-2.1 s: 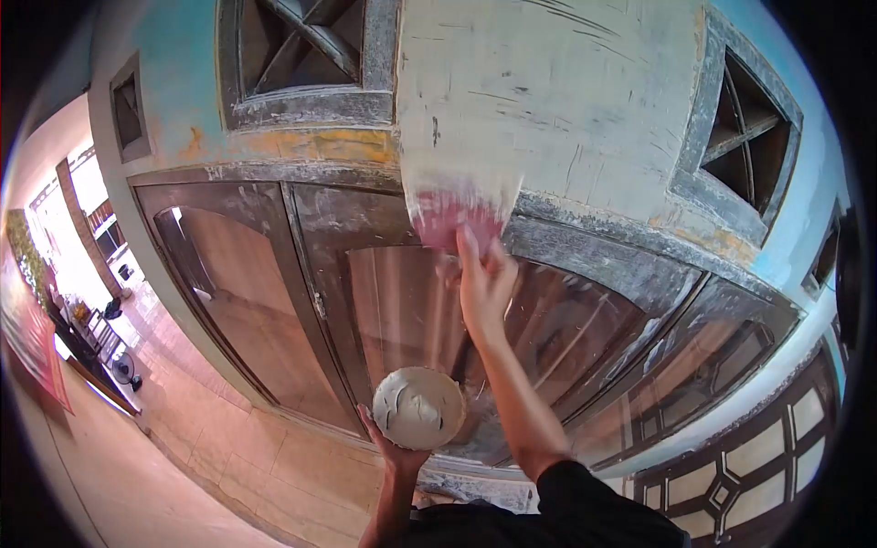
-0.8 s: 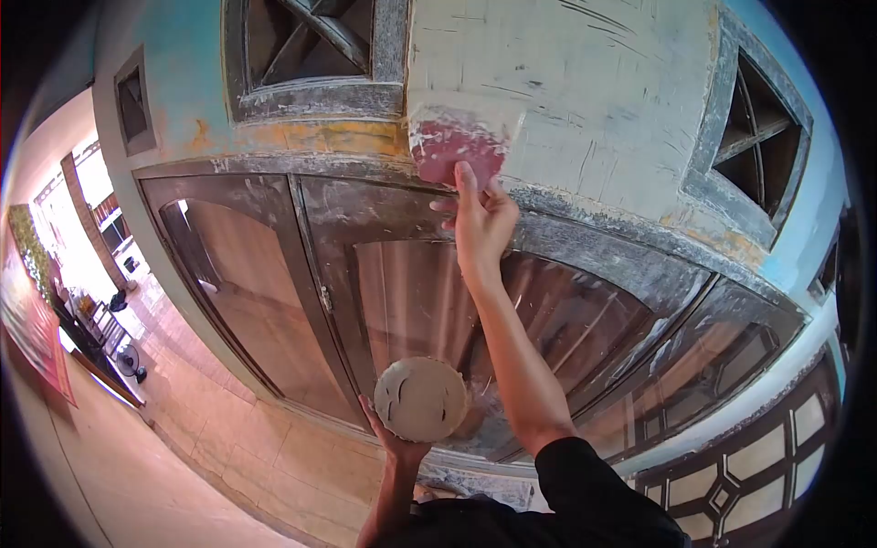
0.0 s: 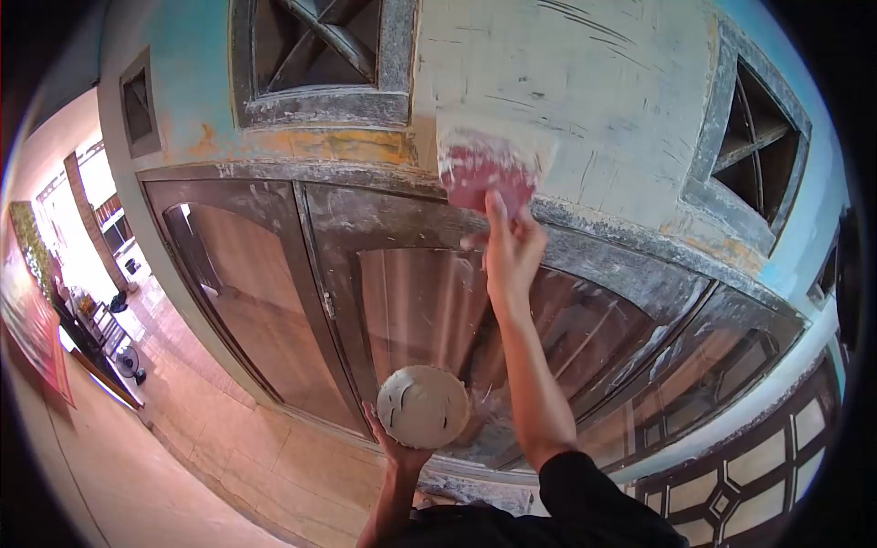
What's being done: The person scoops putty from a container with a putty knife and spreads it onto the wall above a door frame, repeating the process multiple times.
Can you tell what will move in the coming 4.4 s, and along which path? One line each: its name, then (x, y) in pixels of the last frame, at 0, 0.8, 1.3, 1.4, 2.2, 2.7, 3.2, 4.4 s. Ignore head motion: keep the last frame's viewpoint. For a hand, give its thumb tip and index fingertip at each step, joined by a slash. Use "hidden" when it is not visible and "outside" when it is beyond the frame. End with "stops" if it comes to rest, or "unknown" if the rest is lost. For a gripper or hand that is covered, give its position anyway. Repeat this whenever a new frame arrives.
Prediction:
red putty knife: (489, 164) (501, 165) (490, 204) (491, 229) (496, 214) (494, 186) (481, 157) (457, 256)
right hand: (496, 203)/(485, 202) (504, 198)/(491, 209) (494, 230)/(490, 237) (498, 249)/(491, 252) (500, 241)/(494, 242) (498, 216)/(488, 222) (483, 186)/(477, 195) (462, 279)/(457, 281)

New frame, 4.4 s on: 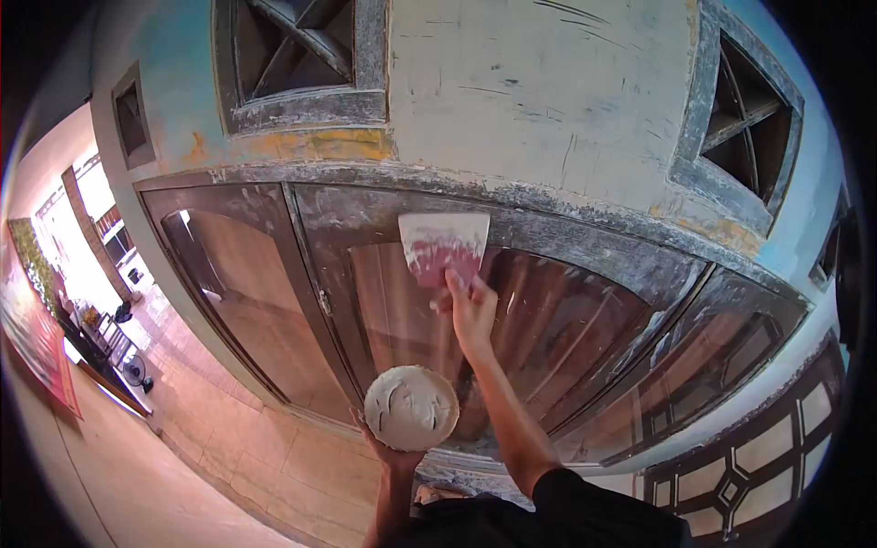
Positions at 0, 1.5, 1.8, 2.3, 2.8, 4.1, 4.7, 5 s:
red putty knife: (444, 248) (589, 168) (573, 240) (598, 219) (606, 196) (580, 301) (587, 345) (577, 343)
round container of putty: (411, 408) (447, 402) (448, 401) (459, 402) (461, 405) (465, 398) (511, 391) (511, 390)
left hand: (354, 415)/(386, 388) (386, 400)/(430, 378) (392, 399)/(431, 377) (402, 398)/(442, 379) (403, 400)/(446, 380) (404, 396)/(446, 374) (444, 382)/(497, 361) (447, 381)/(497, 361)
right hand: (449, 270)/(445, 273) (598, 201)/(585, 203) (582, 265)/(568, 264) (598, 248)/(587, 246) (610, 225)/(597, 224) (591, 326)/(580, 325) (600, 367)/(592, 366) (598, 363)/(591, 363)

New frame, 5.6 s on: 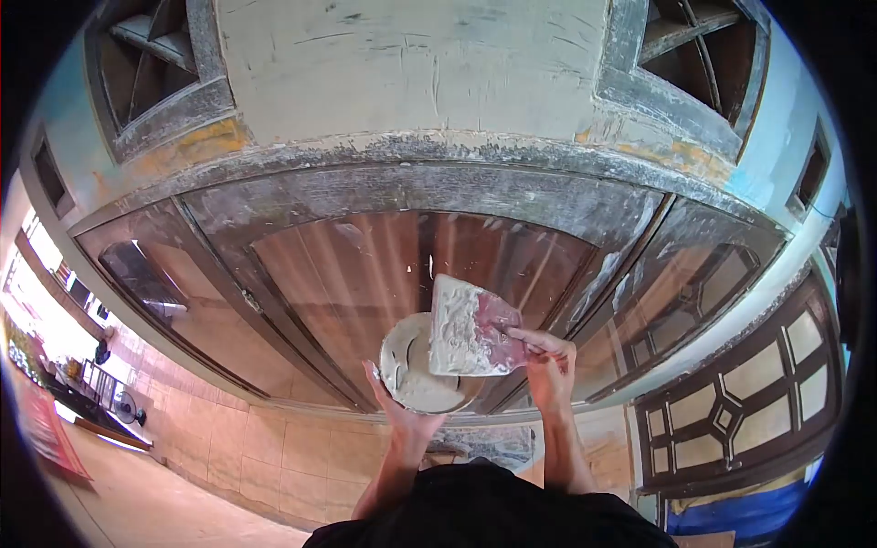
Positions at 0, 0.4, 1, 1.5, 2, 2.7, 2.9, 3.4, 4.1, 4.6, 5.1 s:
red putty knife: (476, 327) (496, 286) (503, 153) (490, 153) (480, 190) (485, 142) (477, 194) (513, 158) (477, 139) (464, 179) (451, 198)
round container of putty: (429, 363) (417, 365) (396, 376) (391, 378) (388, 383) (402, 382) (397, 386) (400, 383) (408, 382) (400, 384) (398, 386)
left hand: (365, 364)/(413, 335) (353, 369)/(397, 340) (334, 382)/(377, 351) (330, 386)/(366, 356) (329, 386)/(370, 355) (340, 389)/(379, 361) (338, 389)/(377, 358) (338, 389)/(376, 361) (343, 389)/(385, 359) (334, 393)/(375, 360) (333, 395)/(375, 361)
right hand: (529, 348)/(511, 331) (520, 311)/(525, 285) (500, 194)/(497, 186) (488, 190)/(480, 189) (483, 225)/(476, 221) (491, 178)/(485, 175) (485, 232)/(477, 225) (519, 203)/(510, 193) (485, 180)/(477, 174) (472, 213)/(463, 208) (460, 231)/(451, 225)

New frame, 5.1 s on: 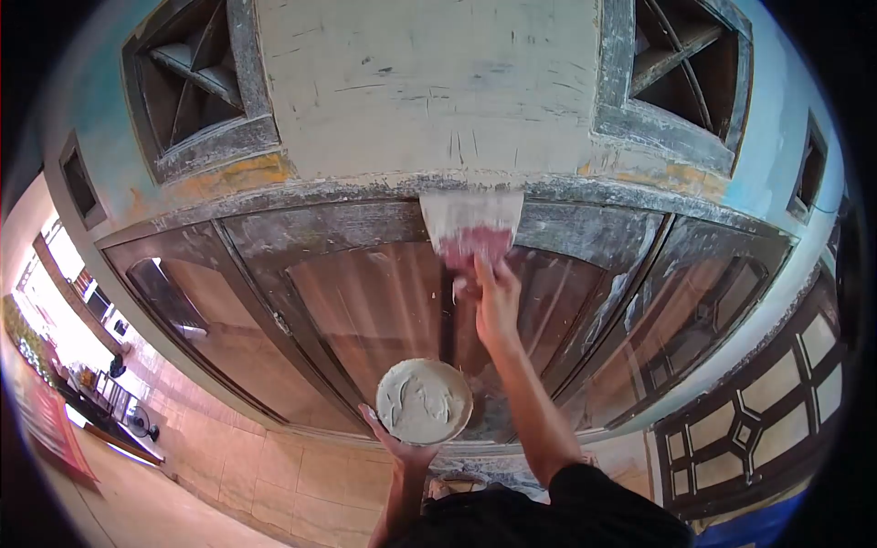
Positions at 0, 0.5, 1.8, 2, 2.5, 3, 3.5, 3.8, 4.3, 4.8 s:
red putty knife: (471, 229) (471, 231) (515, 347) (500, 339) (491, 357) (472, 389) (466, 381) (495, 367) (492, 358) (492, 341)
round container of putty: (423, 401) (424, 402) (461, 395) (473, 400) (462, 400) (460, 397) (465, 394) stops
left hand: (362, 409)/(402, 379) (364, 411)/(403, 381) (392, 393)/(439, 369) (408, 391)/(458, 369) (404, 394)/(450, 371) (405, 390)/(447, 367) (410, 387)/(450, 364) (405, 389)/(444, 366) (406, 388)/(446, 366) (414, 387)/(452, 366)
right hand: (480, 258)/(472, 253) (484, 259)/(473, 256) (540, 355)/(544, 343) (525, 350)/(533, 340) (505, 372)/(513, 365) (497, 389)/(505, 381) (495, 385)/(496, 376) (523, 358)/(524, 346) (512, 364)/(513, 357) (512, 357)/(515, 350)

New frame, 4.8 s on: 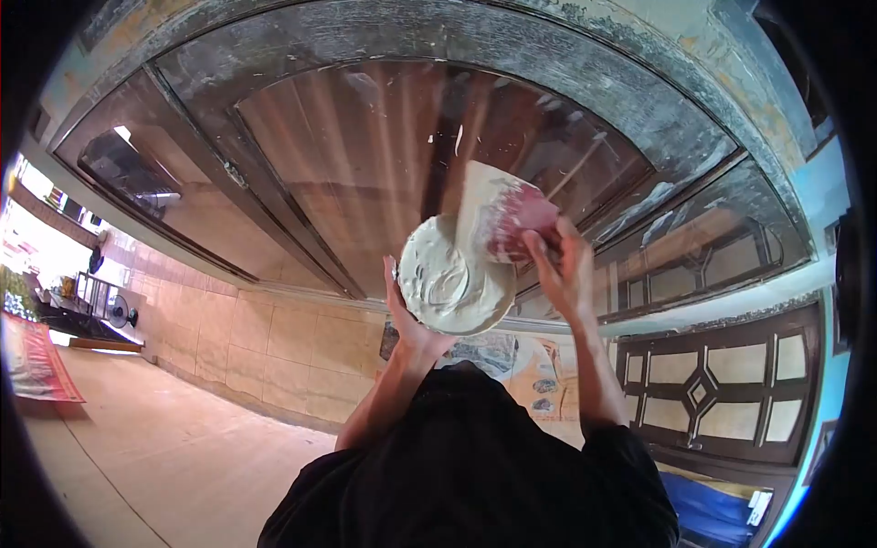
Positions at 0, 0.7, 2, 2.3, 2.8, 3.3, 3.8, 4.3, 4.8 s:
red putty knife: (503, 214) (536, 227) (470, 295) (465, 291) (483, 259) (513, 111) outside outside outside
round container of putty: (456, 274) (455, 271) (425, 272) (428, 271) (430, 264) (423, 269) (408, 273) stops
left hand: (390, 261)/(443, 237) (387, 256)/(438, 233) (355, 266)/(404, 239) (359, 262)/(407, 237) (361, 255)/(420, 229) (356, 261)/(405, 235) (341, 266)/(388, 236) (338, 264)/(390, 235) (334, 267)/(383, 237)
right hand: (525, 242)/(530, 233) (548, 260)/(551, 245) (516, 306)/(507, 280) (507, 291)/(501, 281) (527, 268)/(538, 253) (546, 150)/(537, 144) (526, 36)/(519, 41) (540, 30)/(532, 30) (536, 30)/(526, 33)

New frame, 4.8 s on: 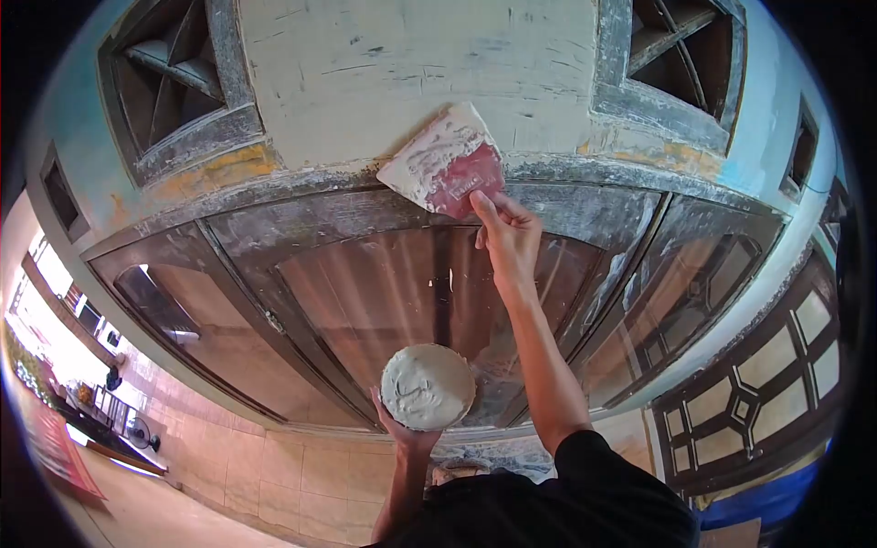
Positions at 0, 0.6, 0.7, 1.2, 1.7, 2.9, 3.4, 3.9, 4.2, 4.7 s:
red putty knife: (447, 164) (493, 200) (504, 187) (519, 286) (495, 336) (501, 156) (504, 176) (503, 145) (511, 175) (493, 138)
round container of putty: (428, 388) (435, 388) (436, 387) (440, 382) (455, 381) (427, 391) (426, 391) (434, 390) stops
left hand: (373, 389)/(408, 363) (381, 390)/(413, 367) (384, 391)/(415, 367) (384, 385)/(418, 360) (400, 379)/(439, 355) (371, 393)/(405, 366) (371, 394)/(402, 369) (376, 393)/(413, 367) stops
right hand: (479, 195)/(474, 197) (519, 223)/(514, 231) (528, 217)/(524, 226) (547, 296)/(539, 304) (528, 353)/(530, 342) (507, 193)/(500, 188) (515, 207)/(504, 203) (513, 181)/(507, 180) (520, 207)/(513, 204) (510, 178)/(502, 174)

